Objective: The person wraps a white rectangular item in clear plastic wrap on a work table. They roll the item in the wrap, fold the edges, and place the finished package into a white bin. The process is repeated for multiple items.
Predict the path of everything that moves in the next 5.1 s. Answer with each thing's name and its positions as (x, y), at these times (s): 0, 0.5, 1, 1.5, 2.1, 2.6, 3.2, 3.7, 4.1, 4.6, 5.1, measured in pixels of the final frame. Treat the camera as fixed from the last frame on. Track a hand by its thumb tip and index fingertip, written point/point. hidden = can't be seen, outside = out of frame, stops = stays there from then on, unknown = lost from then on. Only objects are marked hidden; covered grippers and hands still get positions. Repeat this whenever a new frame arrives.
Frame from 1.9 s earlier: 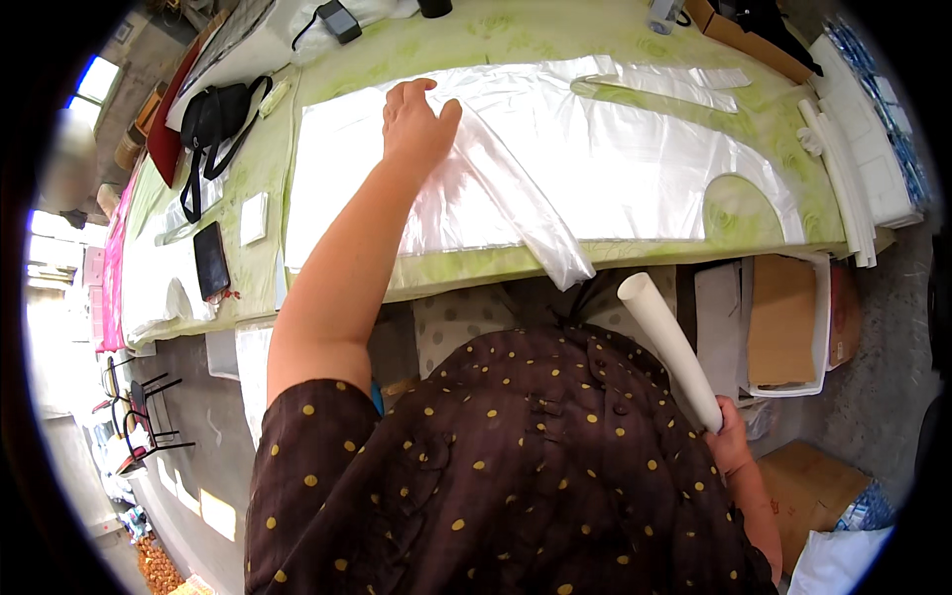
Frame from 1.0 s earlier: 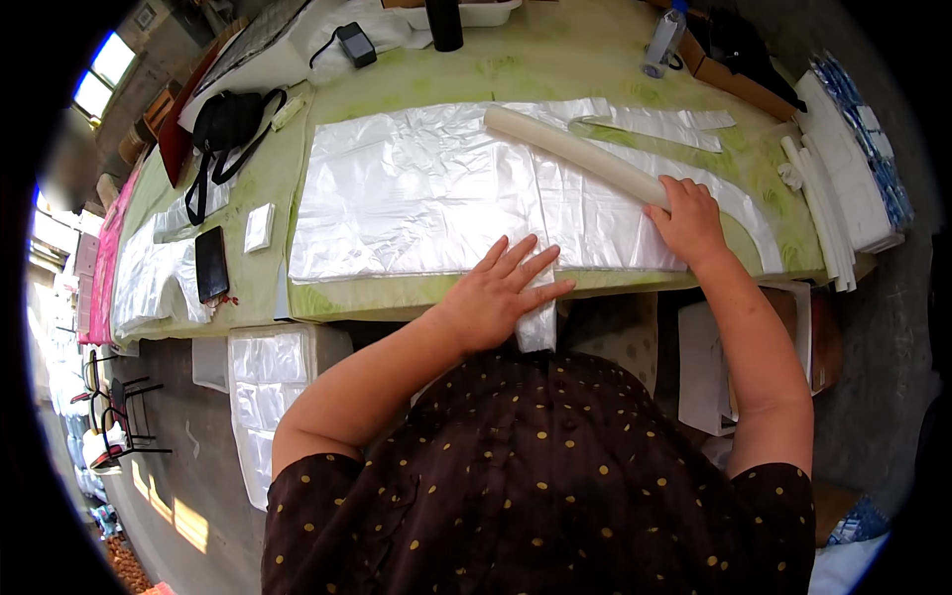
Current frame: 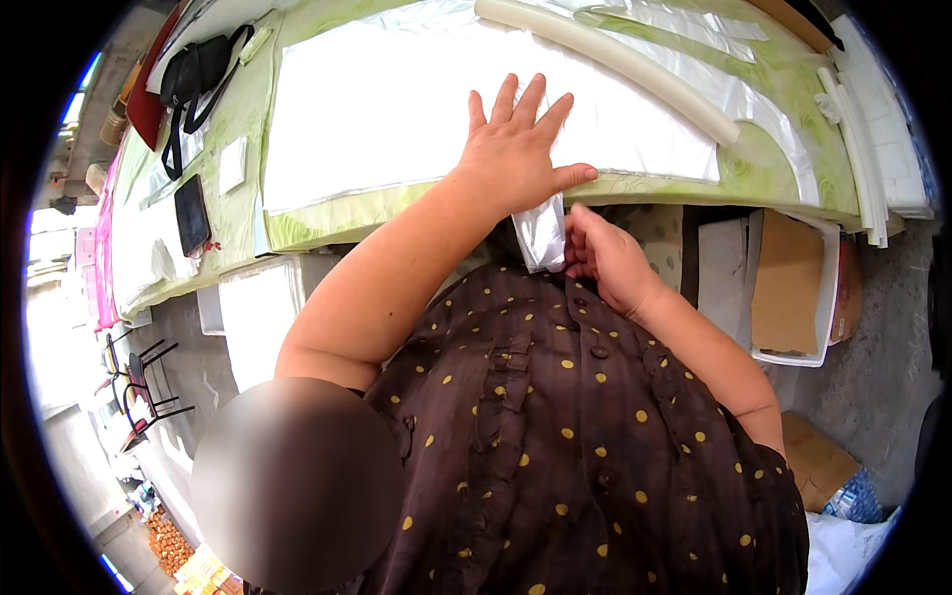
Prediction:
thin white plastic apron: (531, 167) (535, 171) (540, 185) (538, 112) (541, 119) (514, 134) (514, 130) (515, 126) (513, 134) (522, 141) (535, 148)
left hand: (589, 171)/(563, 95) (494, 177)/(519, 115) (503, 212)/(553, 162) (514, 173)/(497, 102) (555, 174)/(529, 98) (483, 150)/(455, 92) (480, 88)/(491, 72) (488, 71)/(472, 55) (467, 96)/(475, 80) (506, 139)/(501, 86) (528, 211)/(531, 123)
right hand: (567, 215)/(549, 239) (543, 243)/(538, 256) (604, 238)/(586, 210) (557, 136)/(559, 140) (557, 123)/(558, 106) (564, 167)/(556, 145) (564, 164)/(555, 142) (565, 163)/(555, 140) (566, 164)/(556, 141) (561, 163)/(552, 139) (563, 170)/(555, 149)

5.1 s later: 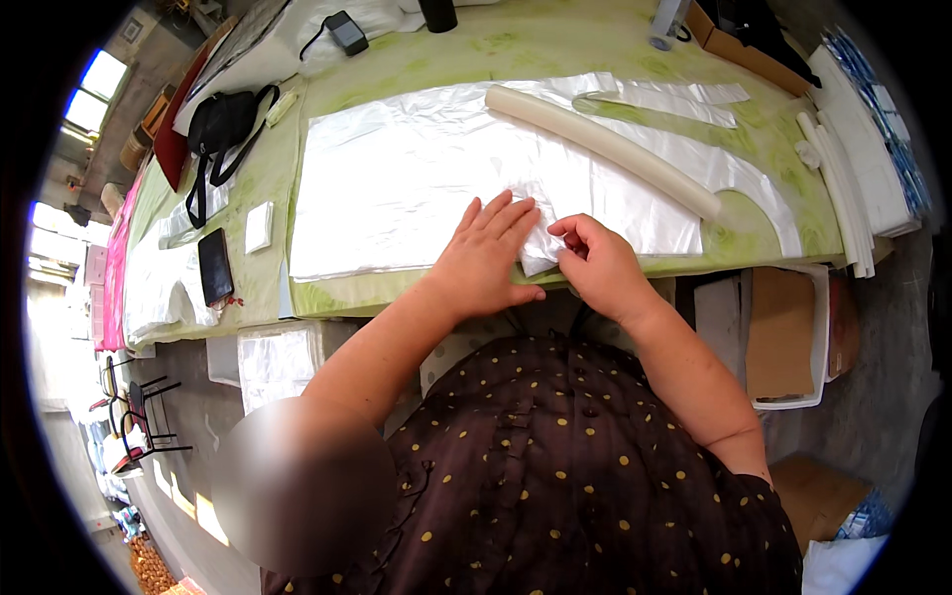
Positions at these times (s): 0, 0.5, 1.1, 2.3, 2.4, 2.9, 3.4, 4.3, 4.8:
white roller tube: (610, 144) (610, 144) (610, 144) (610, 144) (610, 144) (610, 144) (610, 144) (601, 142) (581, 198)
thin white plastic apron: (538, 235) (537, 254) (529, 210) (515, 314) (520, 327) (528, 336) (299, 241) (270, 230) (256, 224)
left hand: (533, 292)/(535, 212) (505, 272)/(535, 235) (511, 231)/(499, 228) (509, 295)/(521, 286) (514, 304)/(523, 296) (509, 333)/(510, 316) (287, 247)/(286, 221) (300, 188)/(262, 162) (597, 241)/(603, 189)
right hand: (563, 255)/(556, 235) (589, 272)/(574, 248) (554, 224)/(566, 230) (540, 310)/(526, 270) (541, 320)/(538, 279) (549, 313)/(550, 293) (552, 317)/(549, 305) (691, 208)/(689, 176) (598, 309)/(625, 248)

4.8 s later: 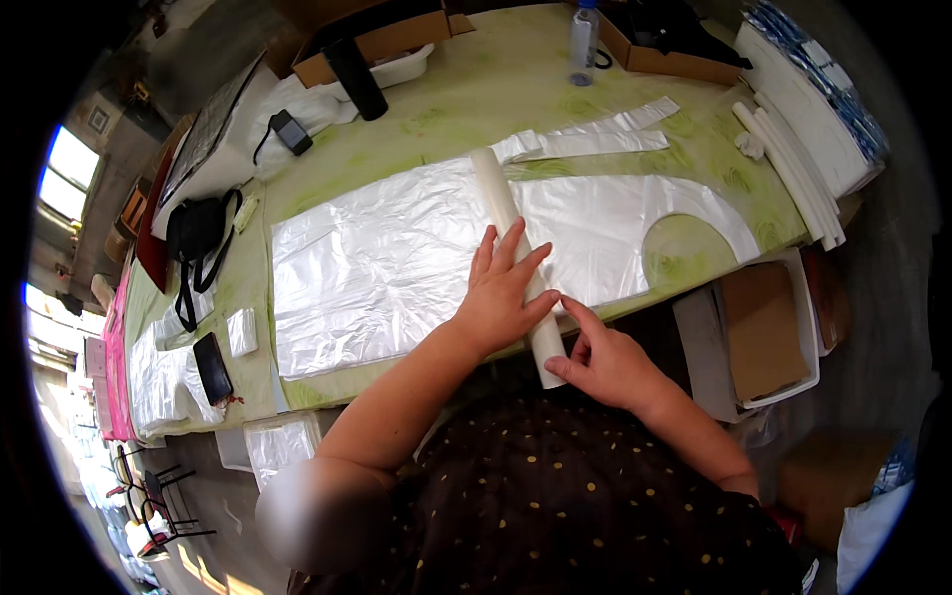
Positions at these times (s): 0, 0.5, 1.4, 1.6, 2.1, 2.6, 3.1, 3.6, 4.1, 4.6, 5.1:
white roller tube: (518, 265) (515, 273) (515, 273) (515, 273) (515, 273) (515, 273) (504, 275) (474, 285) (427, 293) (422, 295) (350, 312)
thin white plastic apron: (469, 245) (475, 259) (489, 228) (437, 253) (439, 261) (447, 255) (450, 248) (443, 253) (418, 257) (408, 259) (352, 268)
left hand: (544, 299)/(540, 248) (597, 277)/(599, 250) (530, 183)/(528, 172) (402, 222)/(397, 214) (428, 253)/(419, 224) (413, 203)/(410, 200) (485, 269)/(478, 243) (480, 282)/(488, 266) (447, 313)/(449, 291) (414, 294)/(434, 263) (379, 336)/(365, 318)
right hand: (553, 365)/(572, 298) (576, 333)/(575, 299) (559, 265)/(543, 214) (593, 278)/(588, 238) (577, 328)/(570, 312) (577, 329)/(567, 316) (531, 324)/(523, 293) (514, 320)/(506, 301) (484, 234)/(489, 191) (418, 331)/(403, 317) (516, 365)/(504, 356)

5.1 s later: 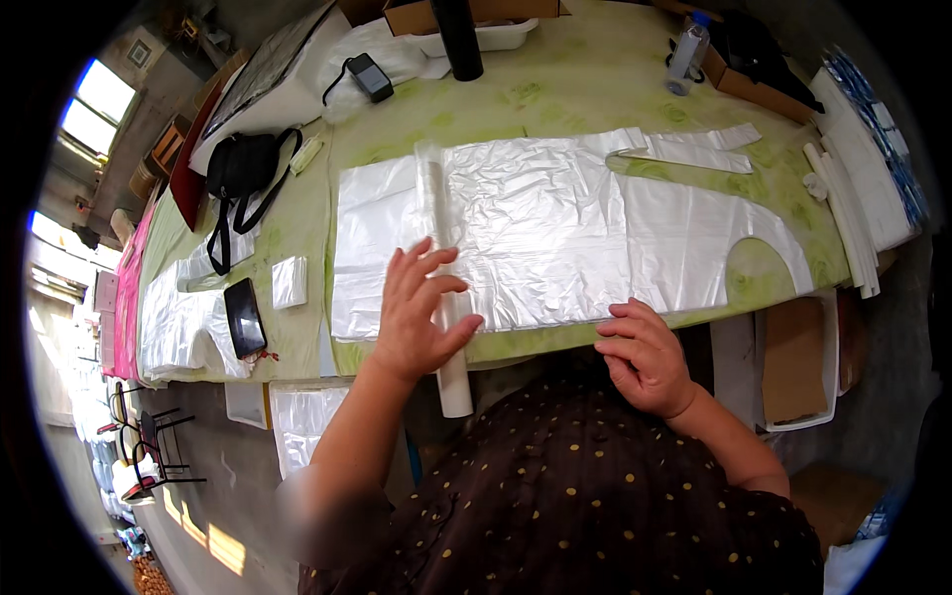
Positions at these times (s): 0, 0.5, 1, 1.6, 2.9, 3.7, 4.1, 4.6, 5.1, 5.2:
white roller tube: (442, 277) (342, 286) (430, 240) (553, 256) (659, 353) (727, 324) (626, 264) (657, 191) stops
thin white plastic apron: (428, 231) (341, 244) (420, 197) (528, 205) (590, 265) (615, 283) (611, 293) (610, 293) (601, 260) (596, 240)
left hand: (463, 308)/(452, 286) (385, 293)/(343, 253) (431, 240)/(429, 209) (577, 283)/(517, 232) (534, 187)/(528, 190) (609, 333)/(632, 272) (585, 355)/(632, 318) (602, 346)/(630, 306) (595, 309)/(565, 247) (583, 300)/(553, 235)
right hand: (607, 358)/(602, 347) (595, 370)/(590, 362) (579, 372)/(575, 314) (581, 366)/(590, 286) (706, 462)/(709, 411) (754, 416)/(758, 378) (709, 299)/(707, 262) (687, 285)/(681, 245) (616, 282)/(617, 279) (612, 267)/(614, 268)

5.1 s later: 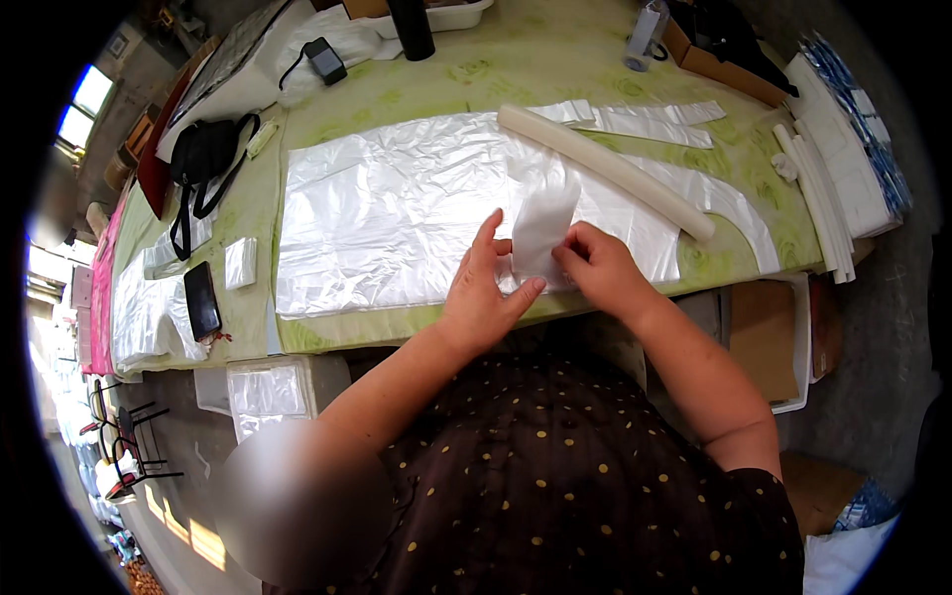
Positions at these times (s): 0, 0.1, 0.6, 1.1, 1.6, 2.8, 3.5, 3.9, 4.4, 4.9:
thin white plastic apron: (541, 234) (537, 213) (542, 235) (540, 290) (539, 239) (526, 335) (456, 304) (236, 258) (244, 256) (239, 262)
left hand: (534, 284)/(502, 220) (523, 275)/(490, 208) (556, 272)/(545, 203) (517, 326)/(541, 267) (518, 261)/(509, 215) (516, 325)/(533, 323) (435, 311)/(430, 290) (223, 260)/(227, 241) (260, 246)/(219, 239) (407, 218)/(381, 162)
right hand: (558, 256)/(561, 253) (555, 241)/(559, 243) (551, 234)/(558, 223) (581, 318)/(573, 289) (565, 266)/(571, 264) (547, 319)/(543, 289) (519, 292)/(519, 273) (538, 305)/(536, 295) (584, 281)/(584, 265) (663, 242)/(657, 201)

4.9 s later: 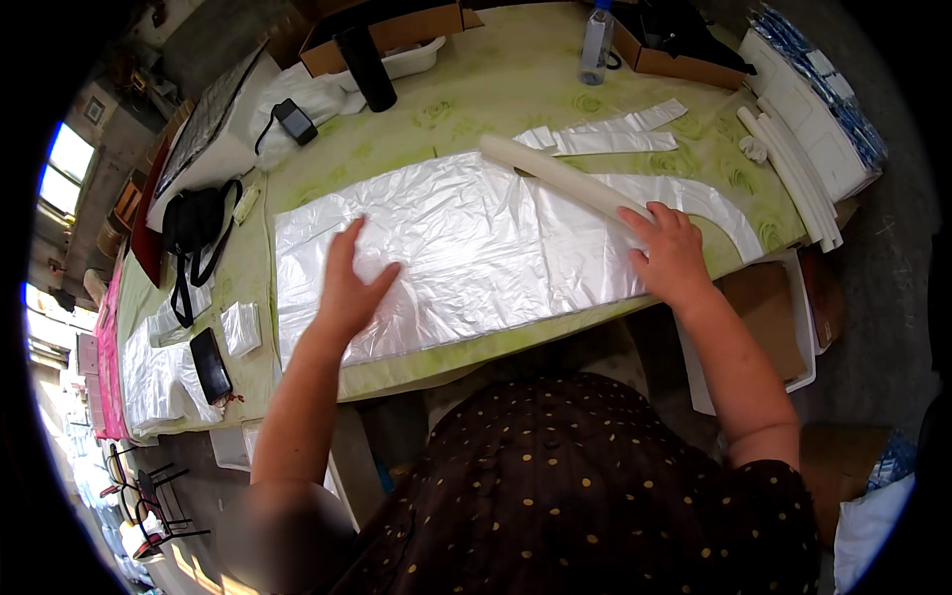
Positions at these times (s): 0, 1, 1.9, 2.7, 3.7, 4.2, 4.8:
white roller tube: (577, 184) (519, 266) (519, 266) (519, 266) (488, 285) (472, 288) (474, 288)
thin white plastic apron: (498, 245) (478, 253) (493, 236) (431, 255) (444, 254) (434, 249) (427, 252)
left hand: (390, 270)/(359, 220) (610, 273)/(604, 257) (642, 192)/(618, 173) (381, 246)/(360, 217) (499, 265)/(493, 242) (479, 285)/(477, 248) (479, 286)/(475, 248)
right hand: (639, 251)/(626, 213) (599, 331)/(589, 314) (633, 232)/(626, 189) (681, 206)/(683, 192) (540, 297)/(537, 269) (537, 164)/(554, 138) (559, 218)/(565, 178)

